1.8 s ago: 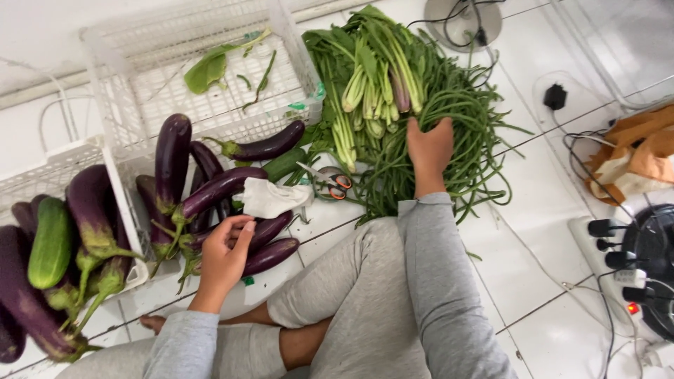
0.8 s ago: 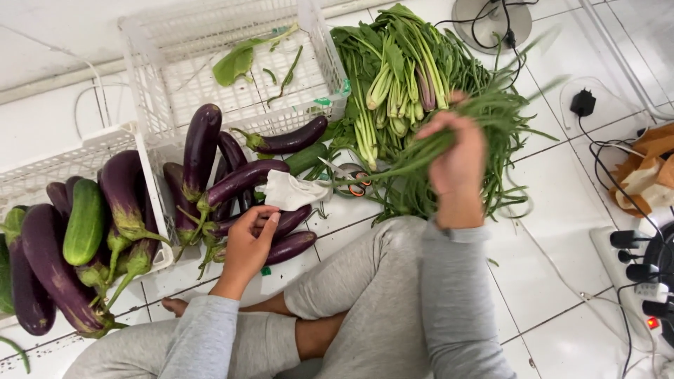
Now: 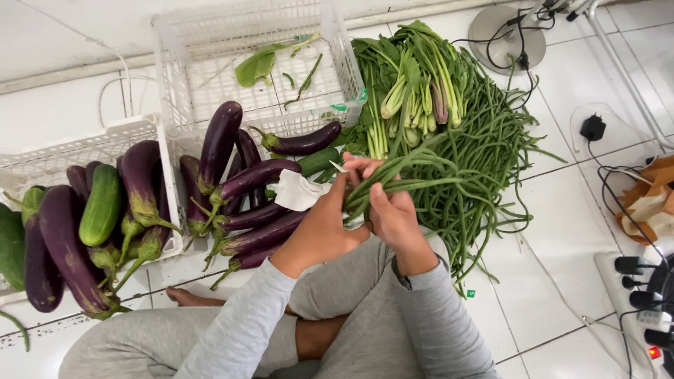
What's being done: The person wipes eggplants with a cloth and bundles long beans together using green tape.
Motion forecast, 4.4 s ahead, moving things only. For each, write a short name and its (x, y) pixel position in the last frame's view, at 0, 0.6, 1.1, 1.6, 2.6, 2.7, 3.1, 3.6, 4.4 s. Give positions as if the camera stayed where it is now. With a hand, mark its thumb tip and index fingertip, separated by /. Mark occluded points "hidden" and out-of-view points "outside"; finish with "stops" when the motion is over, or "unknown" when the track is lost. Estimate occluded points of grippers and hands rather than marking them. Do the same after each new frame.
bunch of long beans: (392, 172) (389, 174) (323, 224) (275, 222) (253, 216) (244, 213) (242, 222) (281, 219) (245, 236)
left hand: (368, 232)/(366, 189) (349, 204)/(357, 187) (286, 275)/(297, 247) (266, 246)/(279, 247) (263, 241)/(272, 221) (251, 227)/(265, 227) (251, 222)/(262, 231) (259, 234)/(274, 216) (220, 195)/(223, 195)
right hand: (376, 182)/(366, 179) (441, 159)/(398, 138) (354, 160)/(343, 161) (329, 156)/(294, 157) (240, 119)/(268, 121) (273, 126)/(300, 128) (296, 178)/(290, 189) (285, 203)/(277, 201) (243, 251)/(230, 238)

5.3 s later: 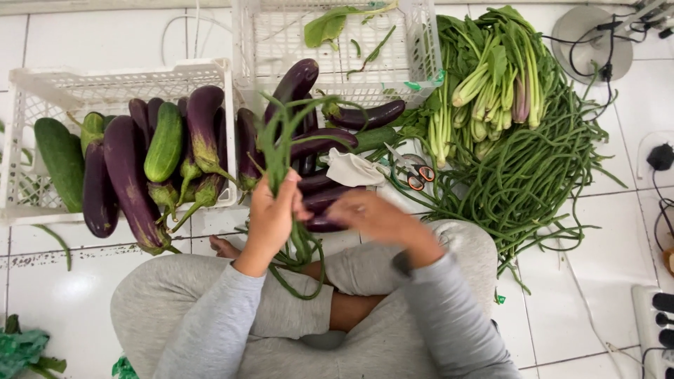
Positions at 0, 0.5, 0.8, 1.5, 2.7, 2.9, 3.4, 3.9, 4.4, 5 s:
bunch of long beans: (280, 184) (287, 186) (292, 190) (279, 193) (287, 198) (288, 198) (284, 195) (278, 195) (286, 198) (285, 194)
roll of green tape: (410, 171) (409, 164) (392, 168) (339, 169) (329, 174) (324, 176) (336, 180) (347, 178) (306, 181) (311, 186)
left hand: (291, 175)/(301, 186) (304, 182)/(311, 190) (311, 186)/(314, 193) (312, 186)/(309, 179) (322, 201)/(306, 223) (318, 204)/(306, 223) (307, 191)/(301, 211) (310, 190)/(314, 181) (327, 204)/(324, 202) (330, 196)/(316, 188)
right hand: (338, 214)/(327, 217) (400, 180)/(400, 186) (403, 175)/(399, 171) (379, 180)/(372, 172) (357, 180)/(332, 182) (355, 187)/(335, 189) (376, 192)/(361, 197) (349, 201)/(350, 202) (323, 215)/(324, 216) (329, 211)/(324, 189)

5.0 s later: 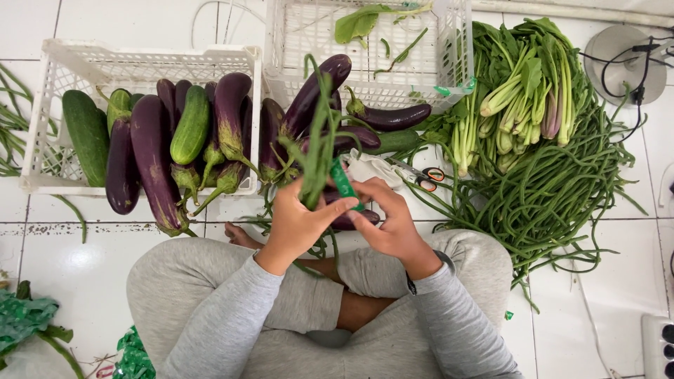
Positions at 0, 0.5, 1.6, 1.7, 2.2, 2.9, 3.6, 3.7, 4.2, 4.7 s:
bunch of long beans: (313, 189) (306, 185) (317, 188) (317, 188) (313, 186) (324, 203) (324, 202) (324, 201) (329, 203) (330, 204)
roll of green tape: (345, 185) (356, 184) (361, 194) (361, 194) (357, 197) (358, 194) (347, 182) stops
left hand: (358, 197)/(343, 187) (338, 188)/(337, 176) (338, 183)/(331, 210) (339, 184)/(327, 210) (337, 182)/(324, 210) (369, 217)/(355, 220) (367, 208)/(332, 229) (368, 208)/(334, 229) (360, 204)/(332, 227) (363, 206)/(331, 229)
right hand: (351, 211)/(349, 189) (356, 211)/(356, 188) (362, 213)/(352, 193) (364, 213)/(352, 193) (363, 214)/(352, 194) (374, 190)/(382, 178) (359, 194)/(363, 186) (360, 192)/(363, 187) (364, 188)/(363, 182) (365, 191)/(362, 188)

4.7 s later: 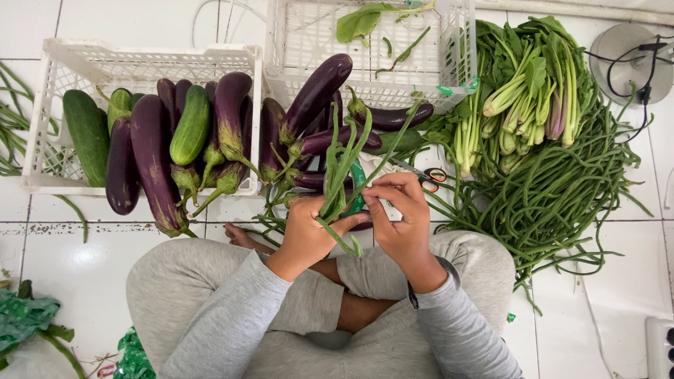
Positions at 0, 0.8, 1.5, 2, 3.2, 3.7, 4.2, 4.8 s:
bunch of long beans: (331, 206) (329, 208) (330, 210) (329, 209) (318, 212) (325, 222) stops
roll of green tape: (352, 187) (353, 184) (353, 184) (352, 183) (379, 230) (378, 232) (365, 197) (361, 193)
left hand: (364, 208)/(332, 231) (371, 209)/(344, 230) (372, 207)/(338, 230) (366, 204)/(340, 230) (363, 246)/(328, 245) (362, 258)/(359, 246) (369, 230)/(360, 227) (370, 223)/(366, 221)
right hand: (366, 192)/(363, 190) (367, 197)/(372, 190) (369, 196)/(369, 193) (365, 194)/(368, 192) (394, 250)/(402, 230) (403, 241)/(407, 223) (379, 228)/(388, 221) (372, 219)/(382, 214)

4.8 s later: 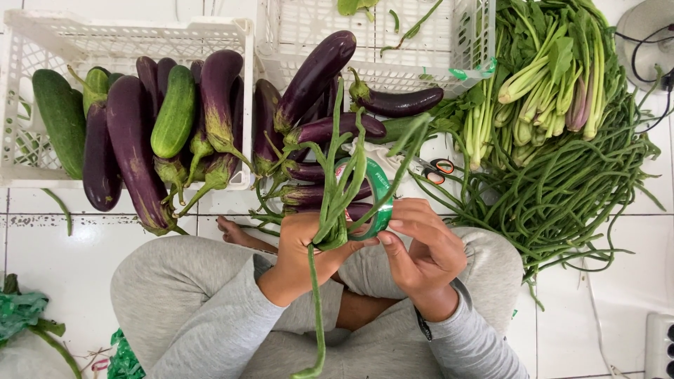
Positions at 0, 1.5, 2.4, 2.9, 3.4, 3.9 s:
bunch of long beans: (330, 230) (338, 226) (344, 227) (342, 221) (340, 222) (352, 221)
roll of green tape: (365, 199) (362, 195) (361, 195) (358, 190) (353, 188) (353, 185)
left hand: (374, 233)/(370, 229) (376, 221)/(348, 252) (381, 220)/(349, 254) (377, 213)/(348, 243) (374, 211)/(344, 245) (352, 211)/(338, 243)
right hand: (377, 229)/(389, 224) (390, 212)/(390, 213) (391, 203)/(387, 210) (387, 197)/(391, 194) (381, 197)/(381, 196) (395, 189)/(388, 200)

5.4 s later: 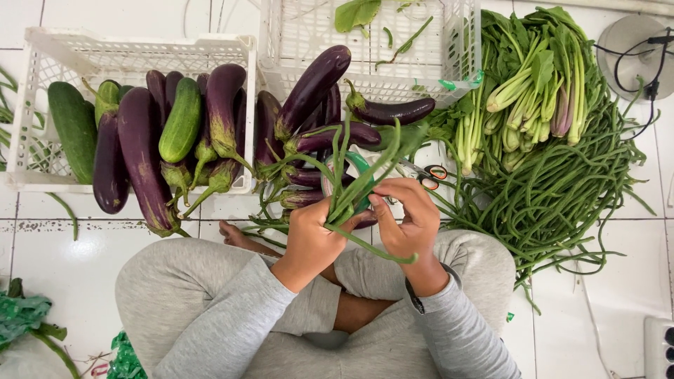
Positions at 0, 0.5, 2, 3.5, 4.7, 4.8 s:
bunch of long beans: (339, 211) (347, 211) (332, 195) (314, 191) (328, 193) (332, 193)
roll of green tape: (351, 183) (356, 189) (357, 209) (351, 213) (359, 208) (360, 210)
left hand: (367, 206)/(344, 227) (372, 211)/(348, 235) (368, 202)/(359, 205) (345, 183)/(348, 187) (351, 182)/(351, 195) (353, 181)/(353, 191)
right hand: (372, 193)/(375, 187) (386, 194)/(381, 200) (370, 189)/(367, 191) (356, 198)/(346, 189) (364, 190)/(354, 190) (365, 189)/(356, 190)

